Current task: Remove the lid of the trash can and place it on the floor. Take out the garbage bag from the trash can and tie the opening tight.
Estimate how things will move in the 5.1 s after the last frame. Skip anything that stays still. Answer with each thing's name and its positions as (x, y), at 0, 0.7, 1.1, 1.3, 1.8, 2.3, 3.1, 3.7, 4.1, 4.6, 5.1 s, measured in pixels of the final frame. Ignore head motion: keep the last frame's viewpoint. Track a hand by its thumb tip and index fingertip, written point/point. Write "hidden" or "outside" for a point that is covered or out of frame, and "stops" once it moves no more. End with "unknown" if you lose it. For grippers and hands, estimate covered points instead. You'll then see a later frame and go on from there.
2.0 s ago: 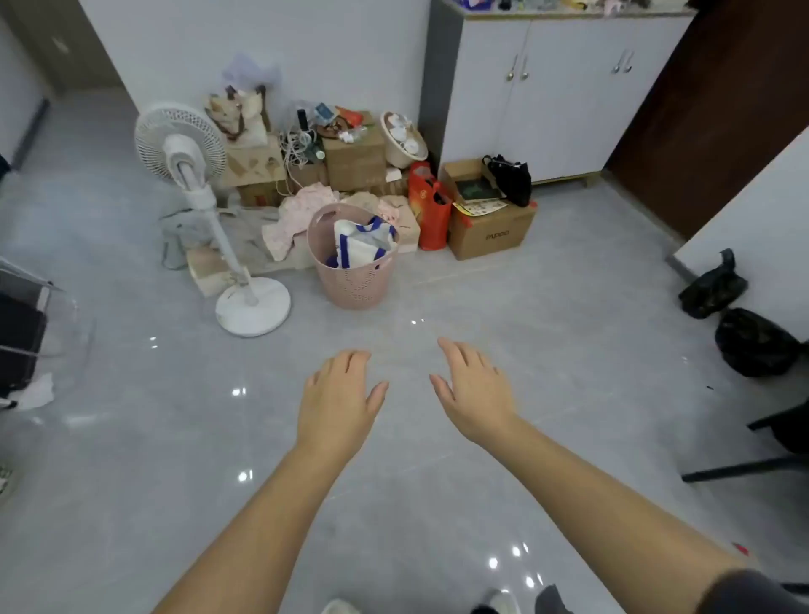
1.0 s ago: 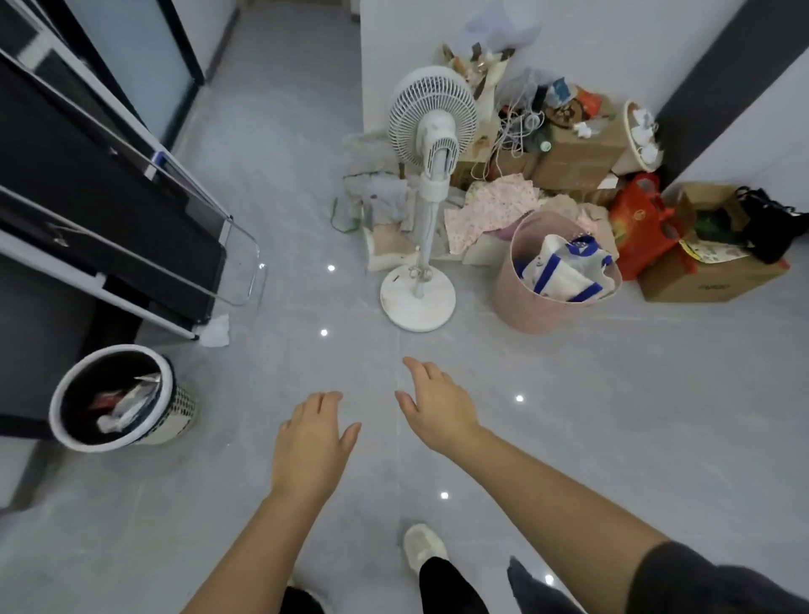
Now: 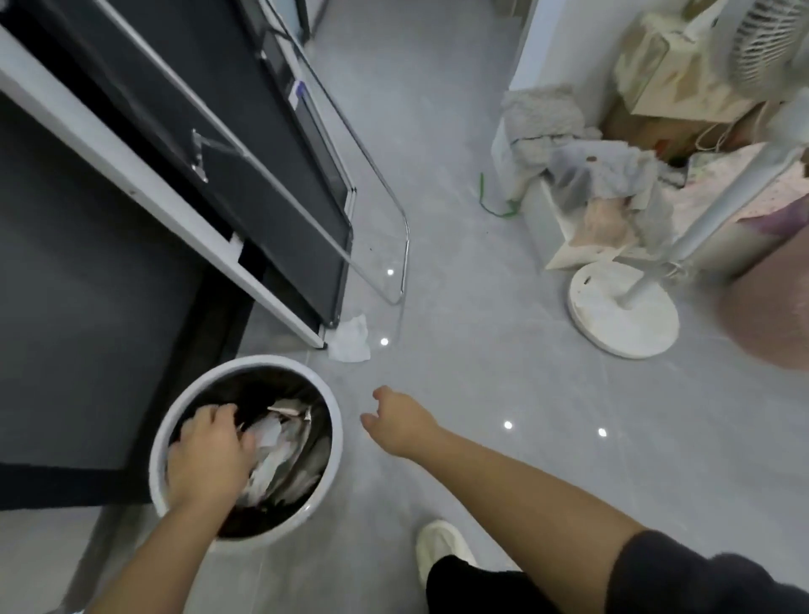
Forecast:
white ring-shaped trash can lid: (247, 451) (245, 457) (329, 404) (402, 392) (432, 416) (420, 421) (416, 430) stops
left hand: (249, 438)/(230, 417) (147, 473)/(134, 467) (233, 378)/(232, 380) (325, 369)/(325, 363) (385, 413)/(365, 406) (373, 437)/(365, 424) (388, 397)/(393, 383) (149, 476)/(152, 476) (192, 517)/(194, 517) (183, 523)/(189, 528) (181, 533)/(190, 529)
right hand: (362, 411)/(379, 397) (327, 421)/(337, 415) (412, 381)/(417, 383) (476, 387)/(474, 388) (486, 408)/(489, 408) (470, 418)/(473, 418) (430, 406)/(433, 388) (338, 448)/(324, 463) (353, 460)/(343, 461) (327, 476)/(321, 471) (340, 493)/(329, 494)

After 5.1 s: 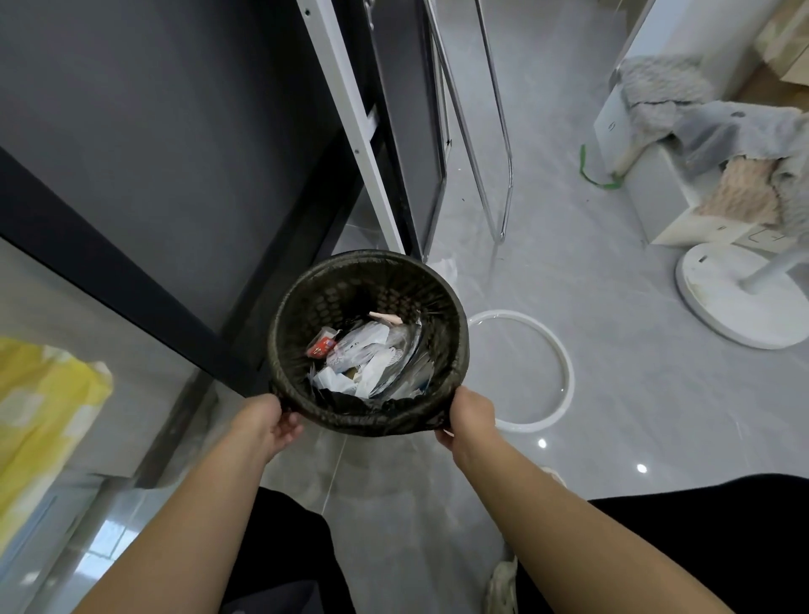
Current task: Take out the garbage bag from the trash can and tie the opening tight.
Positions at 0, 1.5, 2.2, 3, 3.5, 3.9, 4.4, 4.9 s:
black garbage bag: (368, 344) (362, 339) (367, 331) (367, 332) (376, 324) (383, 328) (378, 326) (372, 327)
left hand: (280, 406)/(293, 400) (383, 444)/(354, 409) (262, 330)/(269, 318) (249, 277)/(277, 319) (266, 256)/(278, 255) (326, 277)/(300, 280) (280, 241)/(278, 273) (296, 247)/(288, 255)
right hand: (452, 397)/(440, 395) (438, 375)/(413, 377) (455, 328)/(454, 328) (474, 311)/(470, 313) (484, 271)/(479, 260) (449, 268)/(457, 284) (465, 248)/(457, 256) (444, 244)/(443, 265)

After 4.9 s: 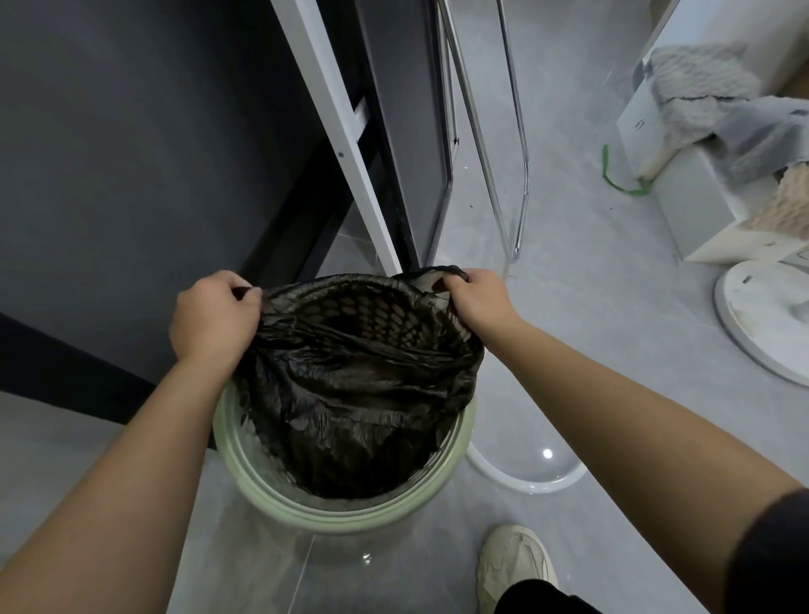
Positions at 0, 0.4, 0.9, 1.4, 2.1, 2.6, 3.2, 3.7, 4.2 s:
black garbage bag: (355, 380) (356, 359) (380, 411) (422, 446) (423, 449) (416, 455) (420, 437) (398, 444) (388, 435)
green perforated trash can: (345, 411) (345, 411) (345, 411) (345, 411) (345, 411) (345, 411) (345, 411) (345, 411) (399, 421)
left hand: (258, 278)/(249, 288) (227, 255)/(221, 261) (309, 343)/(307, 317) (460, 412)/(474, 375) (412, 382)/(403, 387) (411, 418)/(401, 399) (353, 414)/(353, 380) (369, 361)/(384, 358) (317, 371)/(297, 357)
right hand: (449, 274)/(448, 298) (479, 263)/(470, 280) (535, 367)/(488, 392) (545, 370)/(514, 401) (495, 396)/(538, 383) (453, 415)/(484, 378) (507, 339)/(503, 363) (409, 398)/(401, 326) (384, 351)/(380, 360)

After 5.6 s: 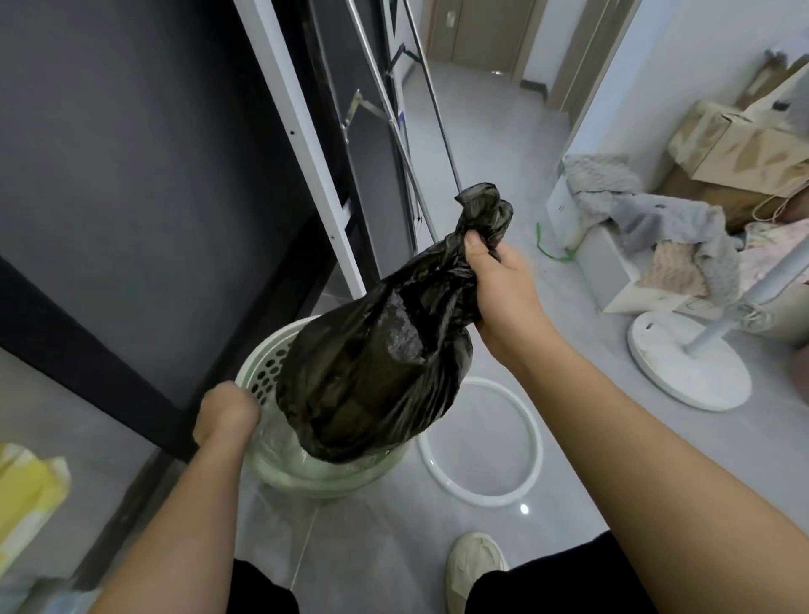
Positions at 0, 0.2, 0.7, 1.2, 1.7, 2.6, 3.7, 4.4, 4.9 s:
black garbage bag: (383, 354) (425, 357) (503, 385) (538, 399) (532, 397) (491, 464) (468, 464) (508, 450) (512, 450)
green perforated trash can: (310, 411) (314, 407) (312, 403) (343, 400) (385, 394) stops
left hand: (235, 397)/(236, 401) (237, 403)/(226, 399) (364, 373)/(356, 355) (427, 408)/(432, 361) (400, 414)/(389, 354) (475, 450)/(466, 452) (442, 376)/(447, 368) (505, 466)/(496, 401) (489, 403)/(493, 399)
right hand: (462, 232)/(441, 243) (506, 220)/(486, 229) (601, 273)/(581, 276) (631, 294)/(613, 310) (620, 307)/(601, 325) (524, 386)/(534, 407) (495, 414)/(485, 401) (505, 381)/(501, 386) (503, 359)/(497, 365)

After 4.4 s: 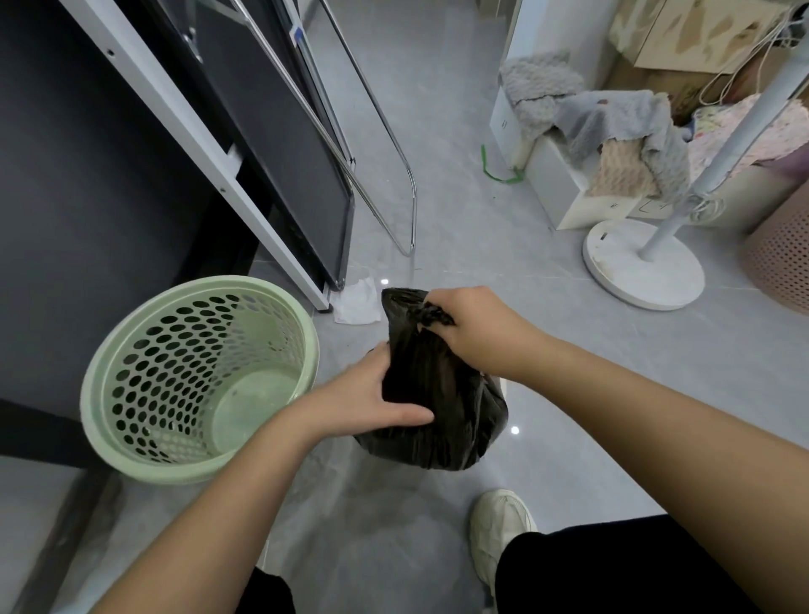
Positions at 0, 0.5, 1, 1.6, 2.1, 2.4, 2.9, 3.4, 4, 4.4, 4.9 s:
black garbage bag: (440, 395) (445, 393) (443, 399) (410, 349) (410, 378) (401, 341) (367, 400) (399, 418) (429, 453) (405, 426) (425, 414)
left hand: (436, 413)/(427, 344) (418, 347)/(424, 341) (420, 342)/(435, 342) (368, 295)/(375, 298) (392, 311)/(394, 318) (381, 287)/(383, 282) (409, 238)/(404, 235) (369, 271)/(369, 243) (365, 339)/(370, 345) (331, 344)/(362, 320) (353, 327)/(342, 345)
right hand: (426, 320)/(424, 326) (418, 296)/(415, 303) (470, 231)/(472, 230) (453, 298)/(428, 300) (432, 303)/(409, 300) (433, 274)/(409, 282) (382, 273)/(365, 286) (389, 311)/(376, 342) (390, 355)/(419, 377) (393, 339)/(398, 366) (387, 358)/(398, 377)

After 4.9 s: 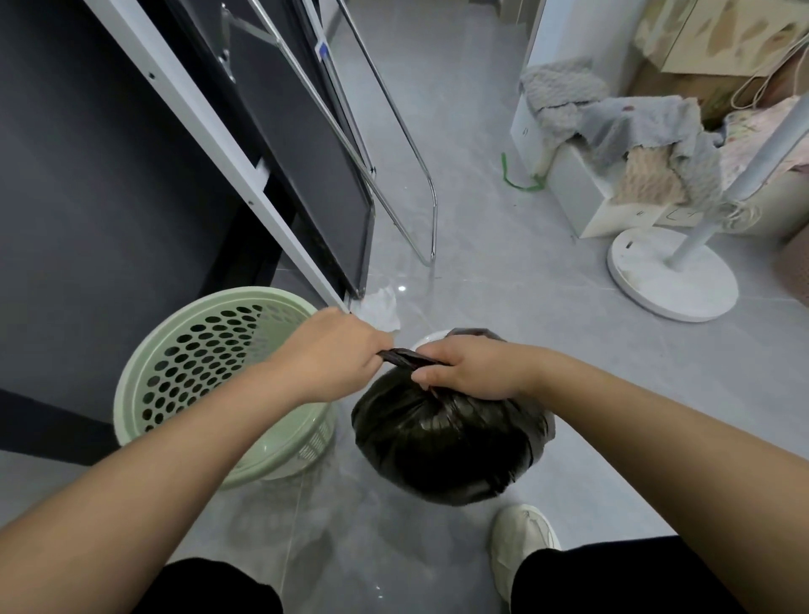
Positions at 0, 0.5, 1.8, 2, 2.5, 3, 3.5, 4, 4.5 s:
black garbage bag: (451, 430) (451, 437) (472, 446) (489, 423) (429, 379) (463, 375) (438, 394) (436, 410) (449, 424)
left hand: (379, 341)/(368, 358) (399, 326)/(407, 361) (424, 368)/(398, 372) (430, 394)/(402, 403) (452, 386)/(446, 412) (447, 387)/(444, 407) (434, 305)/(442, 283) (455, 293)/(454, 309) (440, 322)/(441, 323)
right hand: (413, 372)/(424, 392) (415, 368)/(430, 387) (429, 376)/(437, 389) (442, 369)/(444, 373) (467, 327)/(454, 337) (472, 321)/(466, 328) (452, 351)/(437, 352) (454, 369)/(441, 372) (445, 356)/(440, 354)

